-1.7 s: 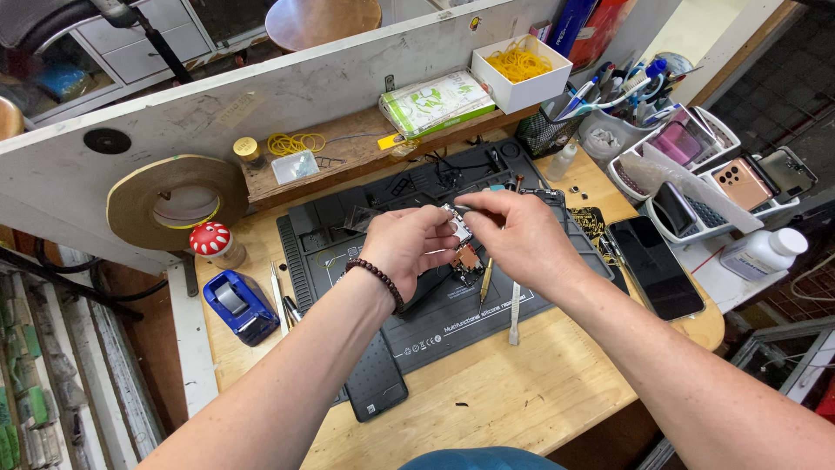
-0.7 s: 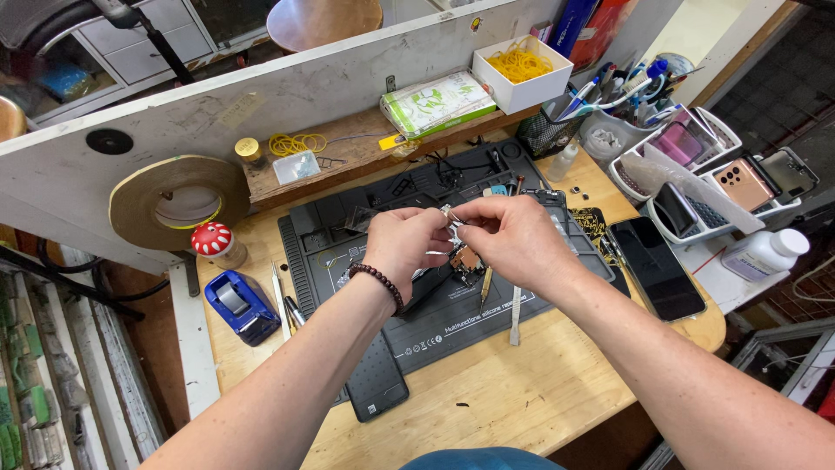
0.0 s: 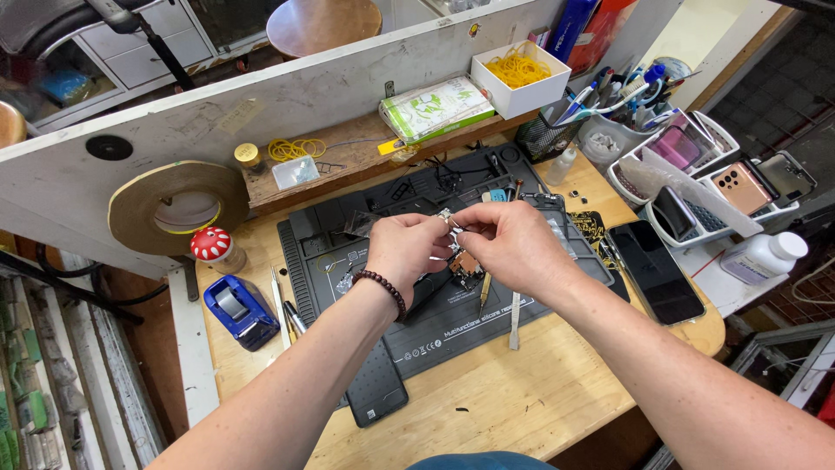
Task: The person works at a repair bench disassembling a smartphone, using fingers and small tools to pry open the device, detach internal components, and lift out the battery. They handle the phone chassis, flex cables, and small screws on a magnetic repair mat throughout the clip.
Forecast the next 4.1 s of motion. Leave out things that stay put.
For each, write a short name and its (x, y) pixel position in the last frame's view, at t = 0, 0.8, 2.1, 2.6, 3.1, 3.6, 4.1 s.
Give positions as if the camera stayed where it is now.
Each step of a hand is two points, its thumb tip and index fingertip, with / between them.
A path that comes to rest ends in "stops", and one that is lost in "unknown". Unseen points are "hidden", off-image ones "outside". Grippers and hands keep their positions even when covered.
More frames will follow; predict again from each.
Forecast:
right hand: (461, 239)/(452, 225) (464, 240)/(454, 228) (464, 242)/(451, 231) (461, 240)/(452, 229) (460, 240)/(450, 230) (461, 239)/(451, 232) (471, 229)/(470, 216)

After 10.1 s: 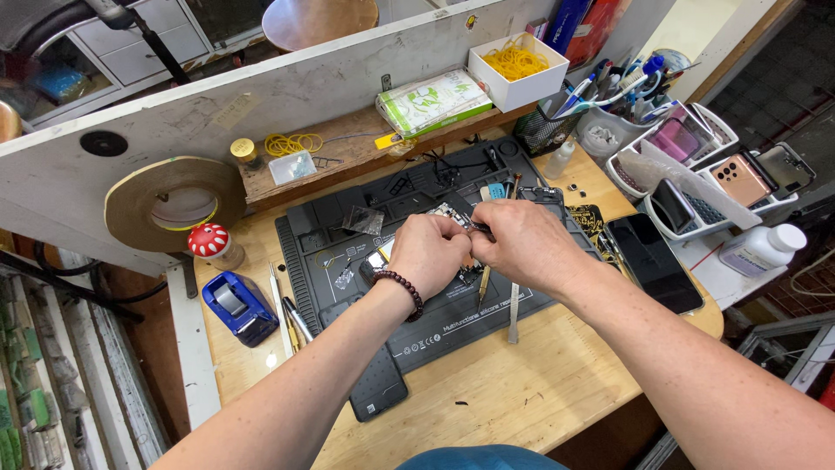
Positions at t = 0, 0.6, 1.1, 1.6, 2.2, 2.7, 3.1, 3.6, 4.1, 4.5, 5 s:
black tweezers: (481, 228) (481, 227) (487, 230) (486, 228) (485, 230) (485, 231) (486, 229) (485, 227) (490, 224) (547, 208) (516, 248)
tiny phone component: (468, 231) (467, 228) (471, 230) (467, 230) (467, 233) (467, 235) (466, 234) (467, 232) (469, 233) (452, 218) (460, 207)
left hand: (463, 240)/(467, 243) (460, 236)/(464, 238) (464, 239)/(467, 245) (462, 239)/(466, 246) (462, 245)/(466, 252) (463, 245)/(465, 251) (463, 241)/(467, 250) (464, 240)/(466, 250) (464, 238)/(464, 248) (447, 215)/(452, 220) (444, 200)/(456, 199)
right hand: (474, 237)/(483, 232) (470, 233)/(477, 230) (480, 232)/(488, 225) (473, 236)/(477, 232) (473, 238)/(476, 233) (473, 238)/(476, 235) (471, 238)/(476, 235) (472, 237)/(478, 235) (478, 230)/(483, 229) (531, 222)/(530, 199) (480, 202)/(472, 215)

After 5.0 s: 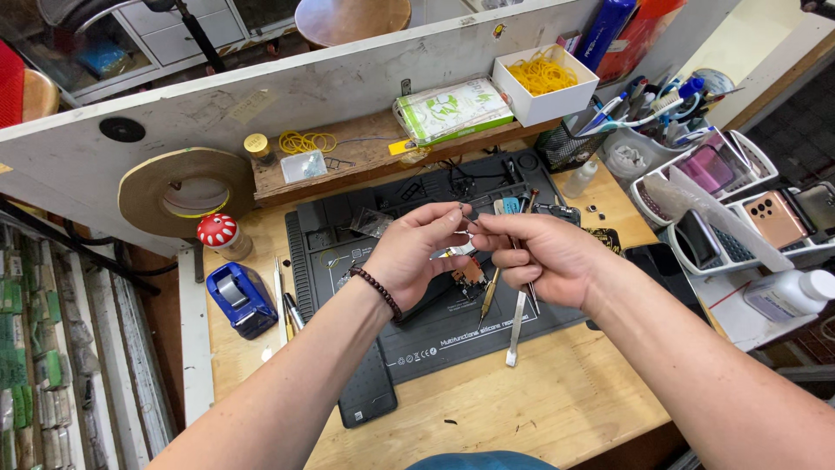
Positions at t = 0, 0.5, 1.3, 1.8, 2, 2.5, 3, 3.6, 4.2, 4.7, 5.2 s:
opened smartphone chassis: (454, 249) (454, 249) (454, 249) (454, 249) (454, 249) (454, 249) (454, 249) (439, 247) (444, 244) (437, 237) (438, 235)
black tweezers: (523, 268) (505, 201) (505, 218) (505, 229) (504, 223) (524, 235) (541, 278) (533, 272) (516, 262) hidden hidden
left hand: (454, 212)/(467, 211) (447, 209)/(457, 200) (454, 228)/(467, 218) (445, 221)/(448, 207) (453, 223)/(450, 212) (448, 246)/(447, 236) (423, 265)/(423, 256) (428, 294)/(416, 245) (442, 239)/(448, 230) (439, 265)/(442, 247) (442, 260)/(444, 260)
right hand: (491, 216)/(481, 229) (474, 208)/(475, 214) (478, 236)/(468, 223) (467, 231)/(468, 227) (467, 229)/(470, 226) (488, 240)/(489, 229) (506, 254)/(508, 245) (500, 253)/(503, 245) (474, 245)/(475, 233) (464, 250)/(456, 239) (467, 251)/(469, 246)

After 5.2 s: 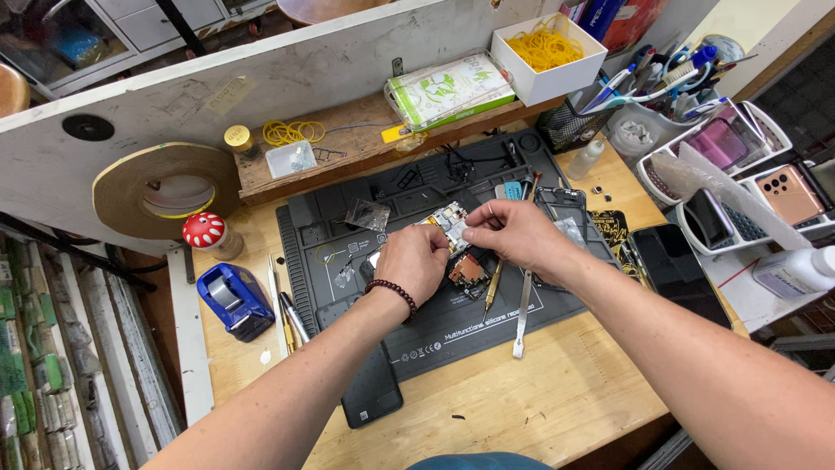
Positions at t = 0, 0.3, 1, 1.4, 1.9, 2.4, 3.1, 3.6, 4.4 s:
copper-shielded circuit board: (467, 273) (466, 273) (476, 300) stops
black tweezers: hidden hidden (505, 244) (504, 220) (485, 242) stops
right hand: (469, 239)/(470, 233) (475, 275)/(488, 264) (494, 251)/(490, 242) (497, 233)/(494, 210) (483, 251)/(478, 238) stops

